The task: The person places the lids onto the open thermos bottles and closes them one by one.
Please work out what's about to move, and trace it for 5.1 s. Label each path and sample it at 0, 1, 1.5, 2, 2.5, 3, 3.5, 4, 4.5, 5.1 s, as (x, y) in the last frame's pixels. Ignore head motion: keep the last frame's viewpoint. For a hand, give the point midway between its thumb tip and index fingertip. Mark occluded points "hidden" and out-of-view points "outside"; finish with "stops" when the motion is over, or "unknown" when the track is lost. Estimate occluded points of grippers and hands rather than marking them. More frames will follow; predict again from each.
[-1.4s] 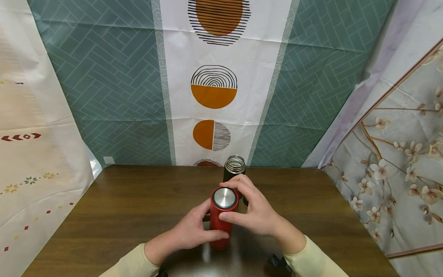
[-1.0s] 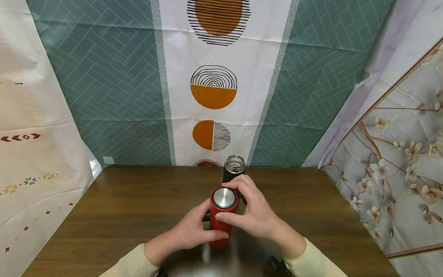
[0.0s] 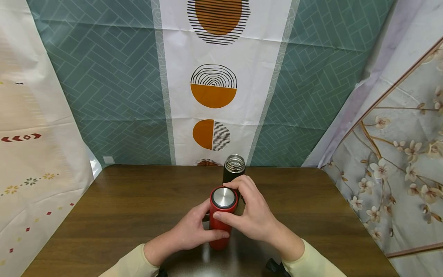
red thermos bottle body: (220, 229) (220, 229) (219, 229) (209, 221) (204, 209) (196, 196) (192, 188) (188, 183) stops
red thermos lid with silver top: (224, 201) (224, 201) (222, 201) (212, 194) (202, 182) (194, 169) (190, 162) (186, 158) stops
left hand: (226, 217) (227, 218) (225, 217) (215, 209) (207, 198) (199, 185) (194, 176) (191, 171) stops
right hand: (216, 201) (217, 202) (214, 203) (205, 196) (196, 185) (187, 171) (184, 162) (181, 158) stops

